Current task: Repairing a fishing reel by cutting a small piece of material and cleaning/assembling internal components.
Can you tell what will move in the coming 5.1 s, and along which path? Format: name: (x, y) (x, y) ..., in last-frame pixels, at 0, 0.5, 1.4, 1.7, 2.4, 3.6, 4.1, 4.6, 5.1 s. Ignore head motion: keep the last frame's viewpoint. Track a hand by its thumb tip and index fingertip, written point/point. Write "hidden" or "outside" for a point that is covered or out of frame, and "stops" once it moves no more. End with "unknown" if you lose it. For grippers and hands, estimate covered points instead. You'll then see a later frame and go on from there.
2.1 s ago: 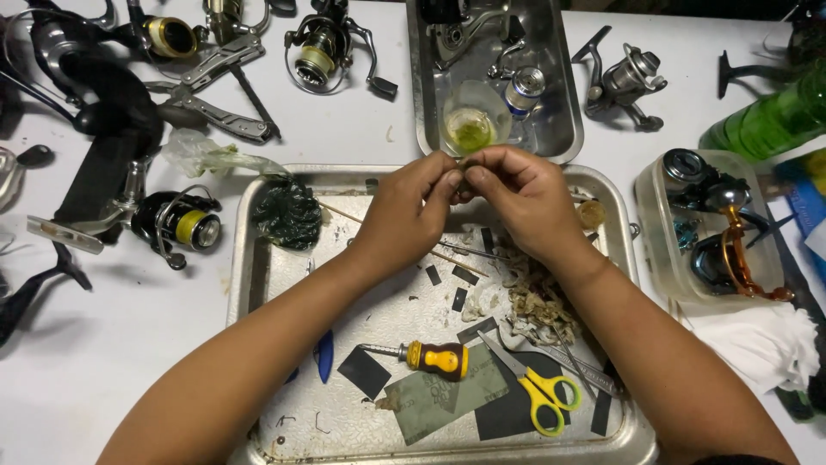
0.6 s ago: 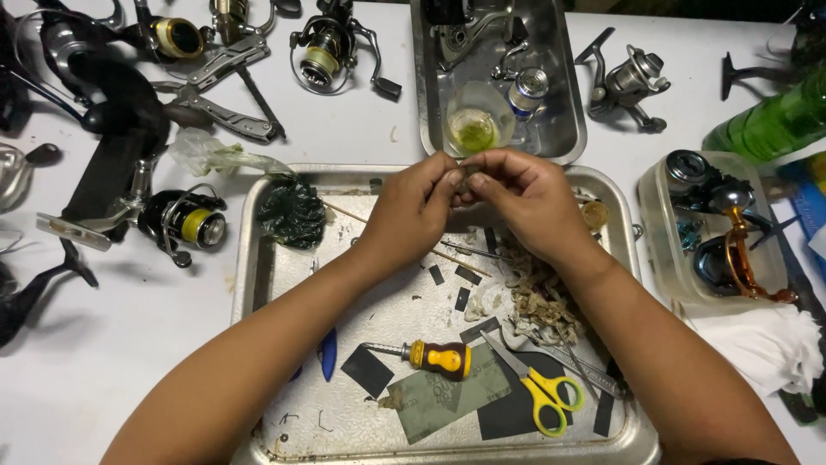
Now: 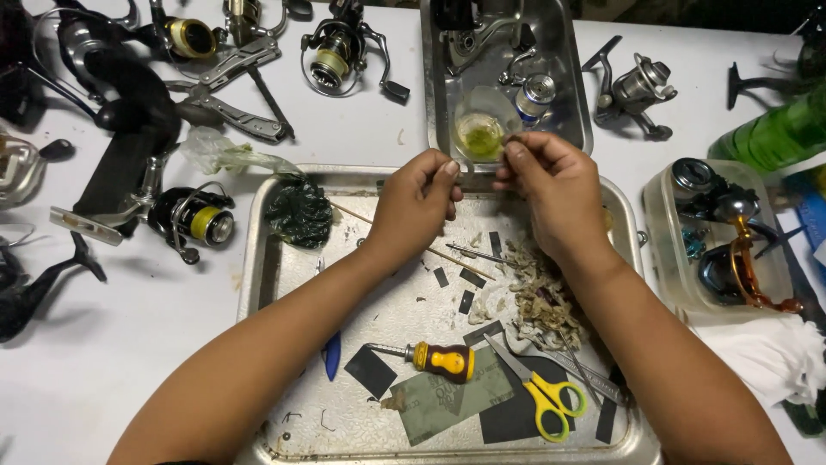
small sandpaper piece: (508, 139) (472, 164) (472, 166) (480, 163) (471, 177) stops
small metal ring part: (457, 168) (466, 171) (464, 174) (467, 173) (467, 185) hidden hidden hidden hidden
left hand: (448, 167)/(461, 184) (459, 172)/(466, 177) (460, 181)/(461, 173) (465, 183)/(465, 177) (464, 188)/(463, 182) (466, 184)/(466, 199) (463, 183)/(467, 200) (457, 178)/(464, 196) (467, 186)/(469, 203)
right hand: (515, 148)/(508, 139) (474, 173)/(478, 165) (473, 174)/(472, 168) (472, 174)/(465, 172) (477, 186)/(469, 172) (476, 181)/(468, 170) (480, 179)/(470, 167) (474, 183)/(466, 163) (484, 178)/(470, 168)

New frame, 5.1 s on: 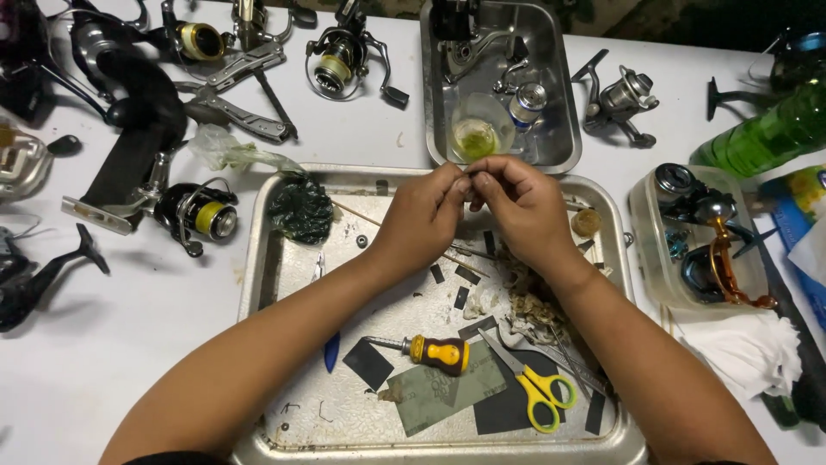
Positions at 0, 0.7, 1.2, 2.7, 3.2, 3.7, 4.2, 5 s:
small sandpaper piece: (467, 171) (468, 169) (472, 169) (470, 168) (465, 170) (468, 167) (468, 165) (492, 145)
left hand: (465, 183)/(466, 199) (465, 181)/(465, 196) (464, 184)/(466, 198) (465, 183)/(468, 196) (454, 172)/(461, 190) (459, 179)/(465, 193) (461, 176)/(467, 194) (449, 166)/(463, 184)
right hand: (481, 176)/(468, 167) (476, 175)/(470, 167) (478, 177)/(468, 169) (479, 173)/(467, 164) (470, 179)/(463, 158) (476, 173)/(463, 163) (477, 166)/(464, 156) (500, 153)/(494, 143)

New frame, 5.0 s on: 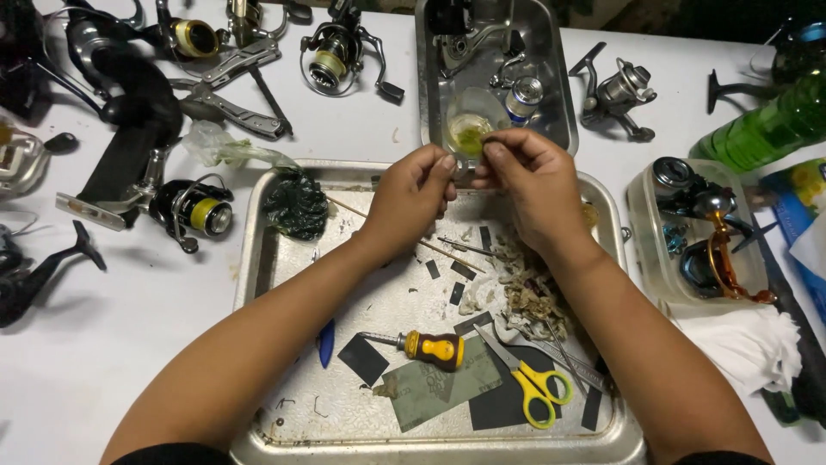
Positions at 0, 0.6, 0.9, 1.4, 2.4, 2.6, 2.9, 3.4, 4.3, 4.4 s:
small sandpaper piece: (487, 139) (480, 155) (468, 162) (468, 167) (464, 162) (464, 162) (464, 166) stops
small metal ring part: (454, 158) (451, 156) (459, 166) (457, 176) (458, 172) (459, 175) (460, 177) stops
left hand: (443, 160)/(457, 179) (443, 162)/(442, 159) (457, 170)/(454, 170) (450, 178)/(453, 191) (453, 174)/(457, 190) (457, 179)/(460, 194) stops
right hand: (495, 147)/(488, 137) (482, 164)/(484, 152) (468, 168)/(471, 157) (463, 178)/(460, 175) (460, 172)/(457, 171) (465, 172)/(457, 173) (466, 171)/(458, 166) (467, 182)/(460, 172) (464, 181)/(461, 166) (467, 180)/(464, 165)

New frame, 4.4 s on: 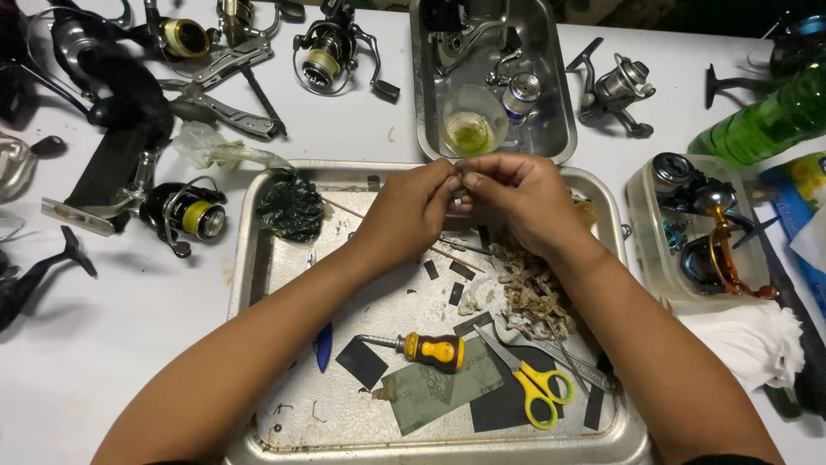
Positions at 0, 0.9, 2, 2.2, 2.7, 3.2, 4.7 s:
small sandpaper piece: (463, 168) (464, 172) (466, 151) (465, 144) (465, 142) (463, 143) (539, 93)
small metal ring part: (458, 181) (459, 182) (461, 162) (460, 151) (457, 154) (443, 141) (421, 123)
left hand: (454, 183)/(457, 194) (457, 182)/(462, 197) (451, 155)/(452, 176) (454, 146)/(456, 163) (451, 156)/(454, 173) (433, 139)/(445, 153) (414, 122)/(423, 110)
right hand: (465, 178)/(462, 163) (465, 182)/(460, 155) (469, 159)/(466, 150) (466, 147)/(460, 135) (471, 147)/(464, 138) (465, 160)/(467, 144) (545, 97)/(543, 89)

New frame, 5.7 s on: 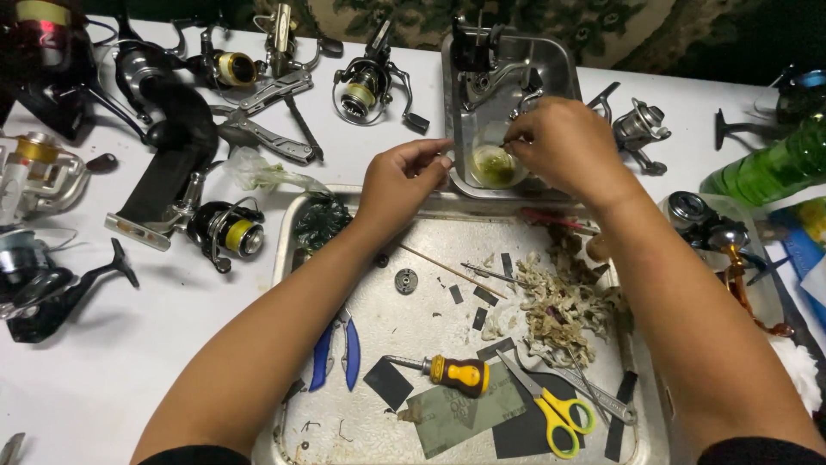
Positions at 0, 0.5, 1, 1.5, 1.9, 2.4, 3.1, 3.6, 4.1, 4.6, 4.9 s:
small sandpaper piece: (506, 146) (490, 188) (490, 194) (489, 187) (508, 171) (491, 193) (492, 184) (493, 183) (509, 175) (493, 188) (488, 192)
small metal ring part: (449, 159) (485, 194) (485, 203) (485, 196) (476, 191) (485, 201) stops
left hand: (449, 165)/(449, 144) (478, 199)/(483, 188) (483, 205)/(483, 213) (478, 196)/(481, 203) (468, 191)/(466, 208) (481, 200)/(480, 215) (483, 202)/(479, 215) (481, 199)/(479, 211) (469, 187)/(466, 197) (481, 199)/(479, 212) (483, 201)/(482, 217)
right hand: (514, 148)/(510, 140) (495, 192)/(493, 180) (495, 198)/(491, 191) (498, 193)/(490, 181) (517, 180)/(512, 167) (492, 207)/(488, 196) (494, 194)/(490, 196) (492, 190)/(489, 194) (512, 182)/(512, 176) (490, 198)/(488, 191) (492, 198)/(487, 187)

